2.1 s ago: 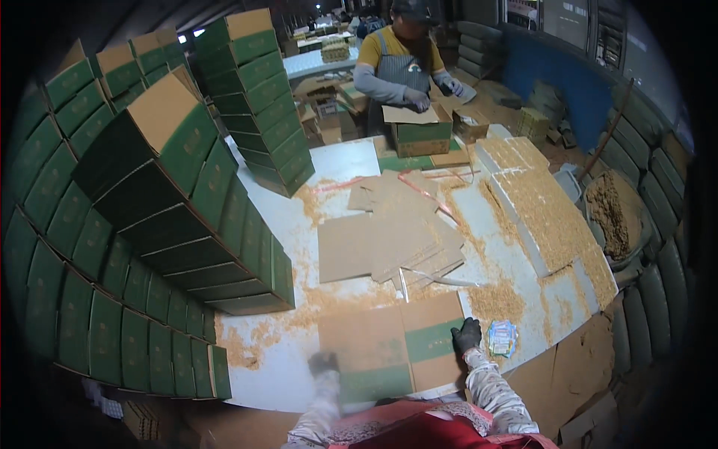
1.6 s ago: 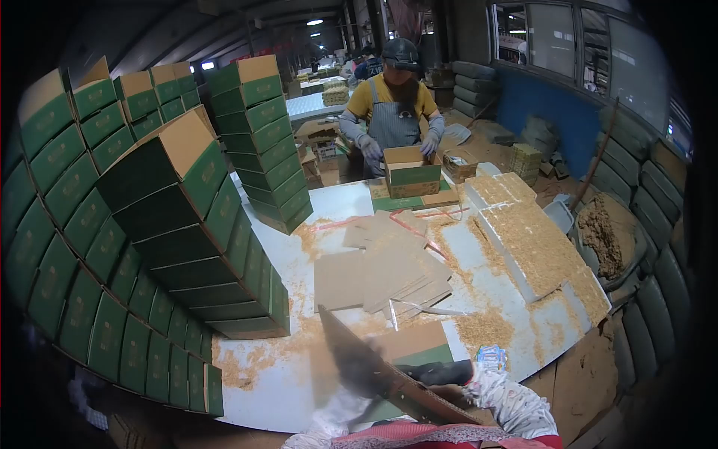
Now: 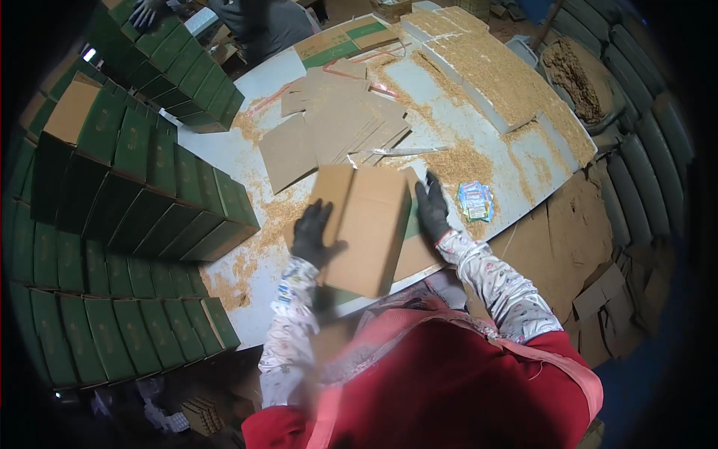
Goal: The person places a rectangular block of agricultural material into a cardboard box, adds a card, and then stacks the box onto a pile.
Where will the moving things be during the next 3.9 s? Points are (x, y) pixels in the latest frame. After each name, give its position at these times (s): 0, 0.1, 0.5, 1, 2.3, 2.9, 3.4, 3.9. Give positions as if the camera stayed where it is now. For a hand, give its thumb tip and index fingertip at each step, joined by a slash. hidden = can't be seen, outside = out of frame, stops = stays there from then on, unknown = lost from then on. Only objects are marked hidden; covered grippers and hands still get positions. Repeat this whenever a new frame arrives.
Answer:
green and brown cardboard box: (359, 230) (341, 224) (392, 205) (357, 229) hidden (388, 210) stops
white foam tray filled with husks: (567, 135) (567, 135) (567, 135) (563, 136) (388, 198) (391, 213) stops
left hand: (336, 243)/(326, 207) (296, 234)/(298, 215) (315, 227)/(308, 209) (285, 220)/(291, 219) (327, 198)/(327, 188) (317, 162)/(291, 157) (303, 170)/(285, 172) (292, 171)/(280, 174)
right hand: (405, 204)/(413, 189) (380, 241)/(383, 230) (405, 242)/(401, 240) (576, 169)/(577, 170) (439, 212)/(437, 192) (439, 211)/(440, 202) (470, 207)/(484, 205) (465, 212)/(472, 207)

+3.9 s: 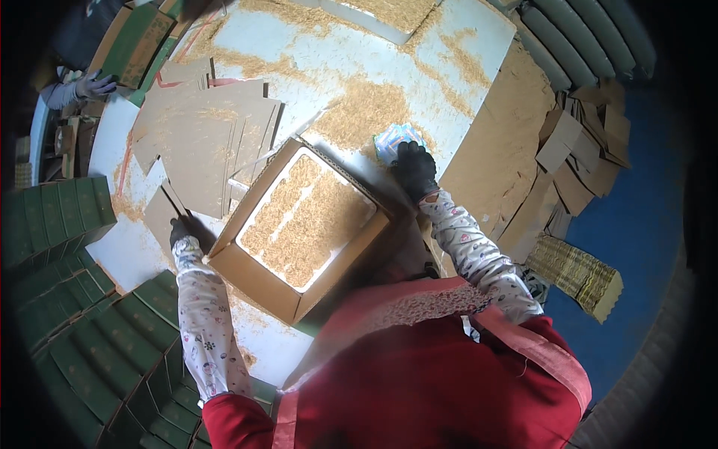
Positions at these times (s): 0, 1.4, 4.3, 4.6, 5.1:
green and brown cardboard box: (305, 230) (290, 244) hidden hidden hidden
green and brown cardboard box: (368, 365) (368, 365) (310, 336) (288, 332) (294, 319)
brown cardboard sheet: (171, 222) (297, 241) hidden hidden hidden
small colorful printed card: (395, 146) (298, 221) hidden hidden hidden
left hand: (185, 234)/(179, 242) (281, 318)/(274, 291) (321, 329)/(300, 340) (353, 372)/(310, 354) (279, 328)/(237, 328)
right hand: (386, 160)/(391, 150) (335, 208)/(318, 171) (322, 322)/(287, 312) (280, 227)/(228, 226) (254, 274)/(233, 263)

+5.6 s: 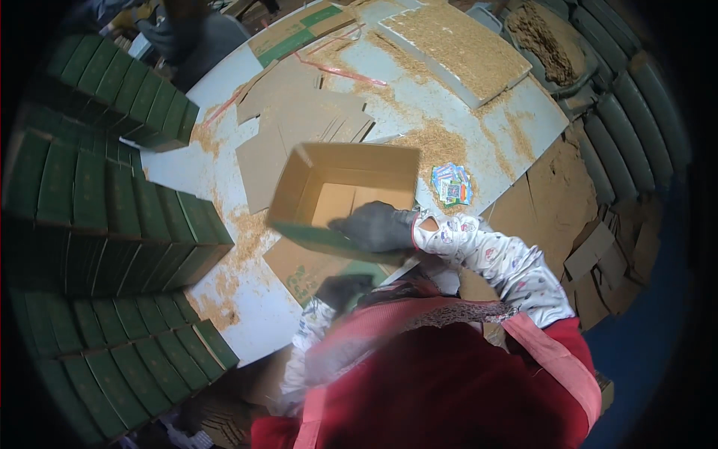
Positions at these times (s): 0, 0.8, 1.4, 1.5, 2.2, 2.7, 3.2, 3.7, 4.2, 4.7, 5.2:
green and brown cardboard box: (346, 200) (344, 213) (356, 197) (356, 197) (356, 197) (356, 197) (356, 197) (356, 197) (361, 196) (338, 195) outside
white foam tray filled with husks: (488, 73) (477, 71) (335, 134) (335, 164) (355, 205) (355, 205) hidden hidden hidden hidden hidden
brown cardboard sheet: (260, 171) (260, 171) (260, 171) (260, 171) (260, 170) (243, 155) (368, 178) (368, 189) (363, 198) (339, 199) hidden
small colorful printed card: hidden hidden hidden hidden hidden (446, 190) (444, 188) (446, 189) (350, 192) (330, 194) hidden
left hand: (344, 285)/(348, 274) (283, 242)/(288, 222) (287, 188)/(291, 178) (286, 195)/(289, 186) (259, 204)/(253, 204) (222, 181)/(217, 181) (338, 234)/(346, 227) (338, 229)/(345, 212) (314, 253)/(312, 208) (311, 241)/(301, 228) unknown
right hand: (352, 231)/(341, 217) (480, 96)/(485, 97) (405, 159)/(399, 128) (401, 177)/(391, 133) (416, 183)/(418, 180) (456, 209)/(454, 196) (454, 208)/(450, 191) (453, 200)/(453, 193) (418, 179)/(410, 152) (378, 174)/(372, 161) outside

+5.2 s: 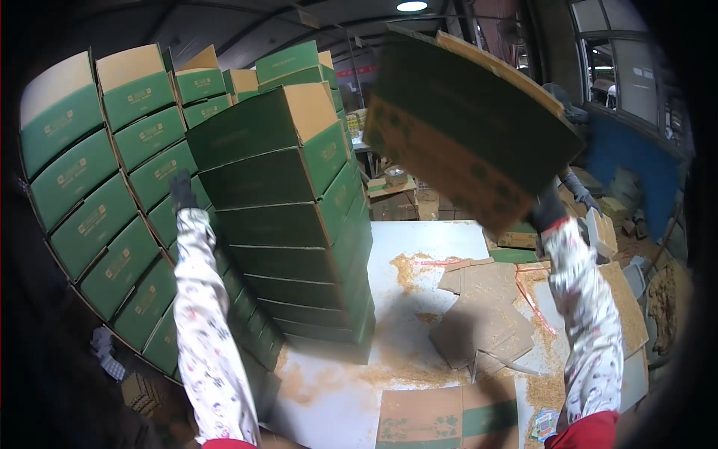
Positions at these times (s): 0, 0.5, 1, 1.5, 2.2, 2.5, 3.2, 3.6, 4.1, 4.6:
green and brown cardboard box: (471, 129) (285, 96) hidden hidden hidden hidden hidden hidden hidden hidden
green and brown cardboard box: (451, 418) (451, 418) (433, 421) (444, 432) (432, 426) (438, 425) (407, 406) (415, 418) (479, 420) (453, 424)
left hand: (183, 169)/(183, 168) (221, 136)/(237, 136) (352, 410)/(348, 405) (405, 409)/(384, 391) (415, 448)/(429, 412) (411, 418)/(418, 394) (348, 423)/(353, 417) (366, 395)/(378, 387) (442, 398)/(453, 390) (423, 398)/(429, 393)
right hand: (534, 160)/(510, 158) (342, 79)/(346, 70) (494, 400)/(506, 392) (500, 436)/(481, 435) (474, 425)/(469, 416) (444, 397)/(447, 383) (407, 446)/(405, 440) (506, 408)/(509, 397) (635, 350)/(633, 353) (624, 371)/(627, 366)

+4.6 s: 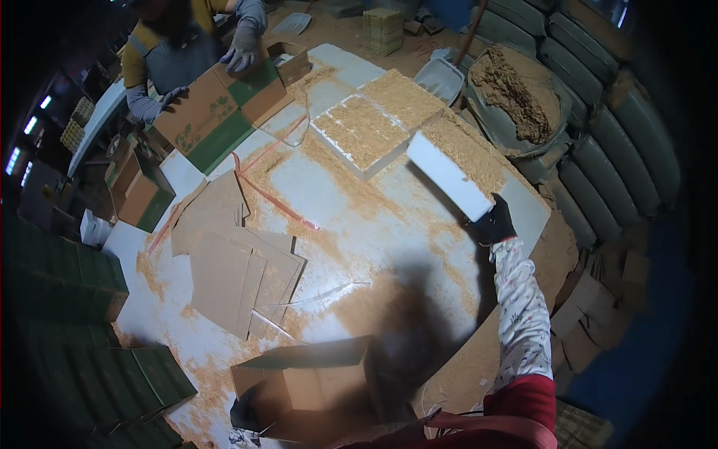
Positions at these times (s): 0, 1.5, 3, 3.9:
green and brown cardboard box: (309, 391) (321, 386) (333, 378) (42, 287)
white foam tray filled with husks: (457, 168) (314, 387) hidden hidden
brown cardboard sheet: (220, 286) (211, 289) (336, 380) hidden
small colorful printed card: (408, 338) (408, 338) (356, 358) hidden
left hand: (258, 396)/(260, 383) (241, 307)/(214, 288) (312, 401)/(294, 382) unknown
right hand: (483, 210)/(483, 198) (368, 379)/(362, 367) (376, 367)/(367, 342) (88, 329)/(76, 308)

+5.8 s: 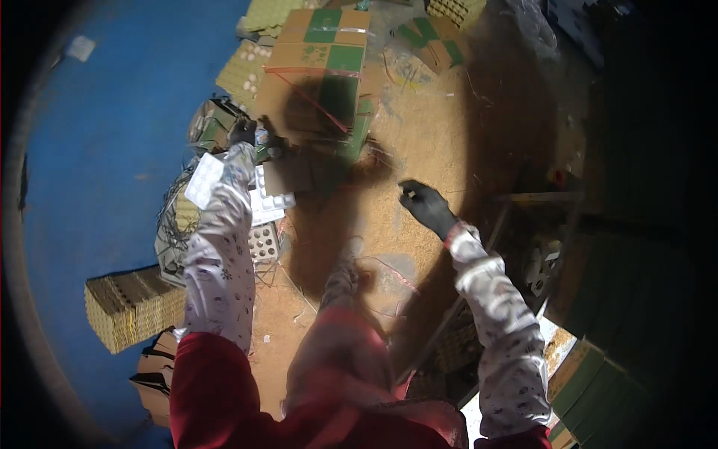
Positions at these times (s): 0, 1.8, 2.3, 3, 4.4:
green and brown cardboard box: (316, 73) outside outside outside (478, 433)
red plastic strap: (309, 95) (513, 382) (495, 446) hidden hidden
left hand: (222, 131)/(212, 130) (528, 353)/(537, 335) outside outside unknown
right hand: (384, 201)/(384, 183) outside outside outside (546, 379)/(548, 377)

